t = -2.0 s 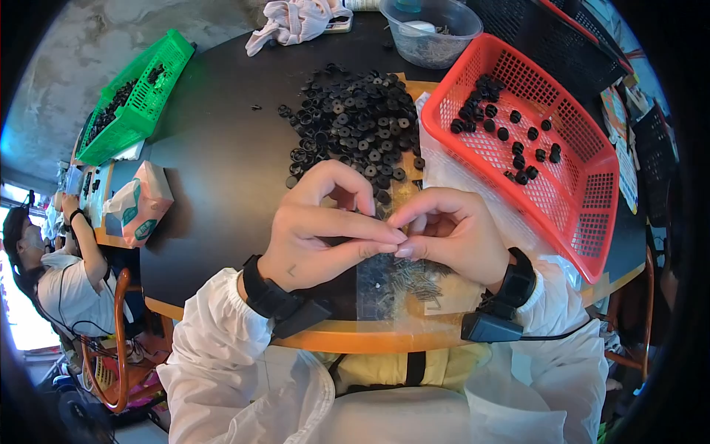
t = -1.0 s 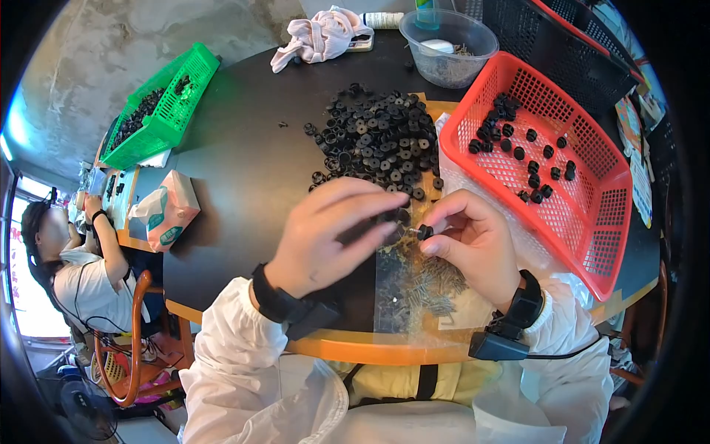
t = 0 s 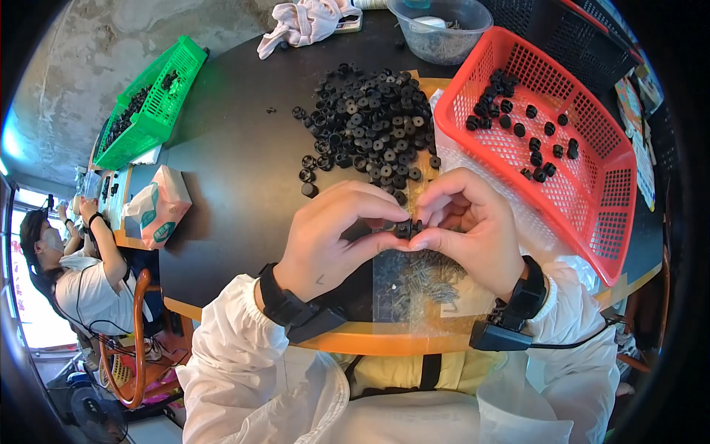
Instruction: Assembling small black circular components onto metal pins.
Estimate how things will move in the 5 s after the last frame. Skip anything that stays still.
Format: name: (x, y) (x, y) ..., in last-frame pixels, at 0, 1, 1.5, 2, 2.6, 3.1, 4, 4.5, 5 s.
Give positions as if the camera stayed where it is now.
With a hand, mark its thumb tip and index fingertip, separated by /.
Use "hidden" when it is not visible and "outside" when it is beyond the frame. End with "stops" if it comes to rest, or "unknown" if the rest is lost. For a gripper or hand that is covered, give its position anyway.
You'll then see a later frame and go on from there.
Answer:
black plastic wheel: (417, 229) (418, 226) (417, 235) (412, 247) hidden hidden hidden hidden hidden
black plastic wheel: (403, 230) (403, 226) (404, 235) (407, 248) hidden hidden hidden hidden hidden
black plastic wheel: (415, 174) (415, 174) (415, 174) (415, 174) (415, 174) (418, 182) (423, 194) (417, 204) (412, 217)
left hand: (401, 243)/(400, 211) (406, 247)/(396, 211) (407, 252)/(408, 218) (404, 248)/(415, 229) (349, 192)/(337, 170) (403, 254)/(410, 243) (408, 252)/(411, 244) (386, 218)/(395, 205) (385, 223)/(398, 213)
right hand: (412, 239)/(418, 212) (420, 241)/(414, 203) (412, 246)/(392, 219) (412, 257)/(397, 236) (487, 182)/(460, 140) (432, 203)/(416, 176) (424, 207)/(424, 185) (422, 218)/(411, 192) (417, 231)/(405, 208)

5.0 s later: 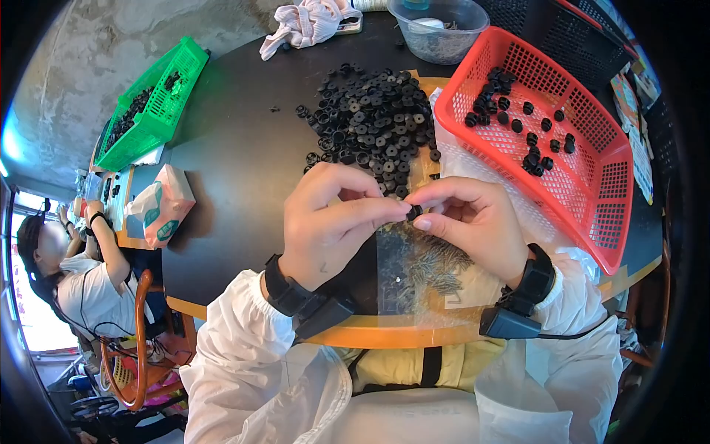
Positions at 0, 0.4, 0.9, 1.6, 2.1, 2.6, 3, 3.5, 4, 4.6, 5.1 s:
black plastic wheel: (414, 211) (421, 202) (420, 198) (414, 212) (420, 213) (421, 216) (427, 221) (423, 220) (420, 221) (421, 247) hidden
black plastic wheel: hidden hidden hidden (401, 217) (402, 217) (404, 217) (414, 223) (409, 220) (406, 218) (411, 246) hidden
thin metal pin: hidden (410, 203) (408, 198) (410, 208) (412, 215) (414, 216) (415, 218) (418, 220) (415, 219) hidden hidden
left hand: (388, 217)/(401, 207) (360, 179)/(357, 158) (345, 168)/(343, 149) (399, 235)/(414, 192) (399, 233)/(399, 200) (398, 235)/(399, 201) (407, 240)/(408, 206) (405, 244)/(401, 205) (403, 240)/(397, 203) (412, 261)/(420, 228) (424, 264)/(440, 253)
right hand: (419, 225)/(407, 202) (425, 217)/(414, 189) (422, 212)/(422, 189) (417, 226)/(415, 199) (421, 228)/(419, 201) (421, 231)/(420, 204) (425, 233)/(425, 208) (425, 230)/(428, 207) (425, 237)/(422, 207) (421, 264)/(404, 236) (428, 263)/(417, 257)

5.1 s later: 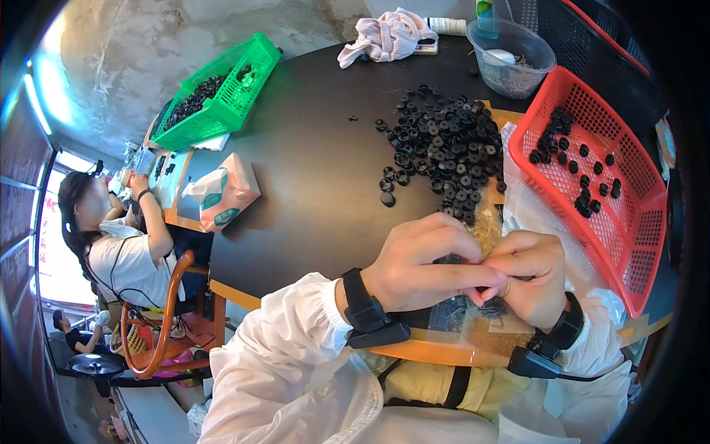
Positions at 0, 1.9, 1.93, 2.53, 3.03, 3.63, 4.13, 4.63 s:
black plastic wheel: hidden (481, 217) (479, 217) (479, 227) (478, 236) (485, 236) stops
left hand: (480, 285)/(498, 275) (460, 256)/(461, 240) (458, 254)/(459, 238) (454, 228)/(463, 218) (455, 240)/(465, 233) (455, 242)/(465, 230) (462, 245)/(469, 238) (465, 246)/(471, 235)
right hand: (483, 284)/(476, 277) (485, 228)/(481, 207) (483, 228)/(481, 208) (480, 241)/(482, 214) (474, 250)/(480, 227) (481, 250)/(487, 230) (484, 238)/(487, 223) (485, 233)/(485, 220)

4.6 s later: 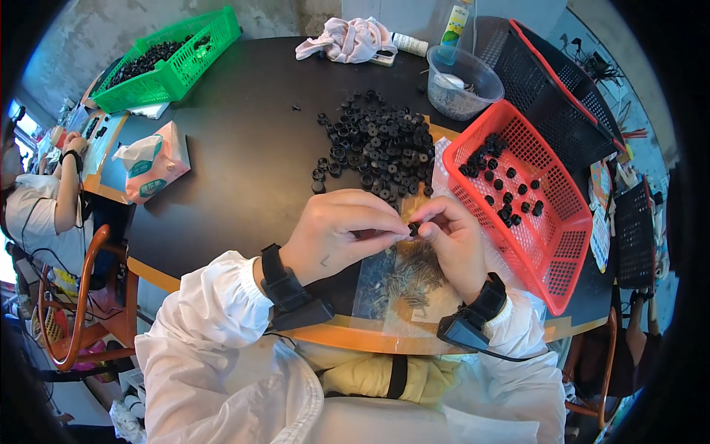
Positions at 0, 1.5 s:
black plastic wheel: (414, 229) (406, 258)
left hand: (394, 239)/(402, 228) (400, 270)/(411, 249)
right hand: (414, 229)/(414, 218) (406, 262)/(403, 249)

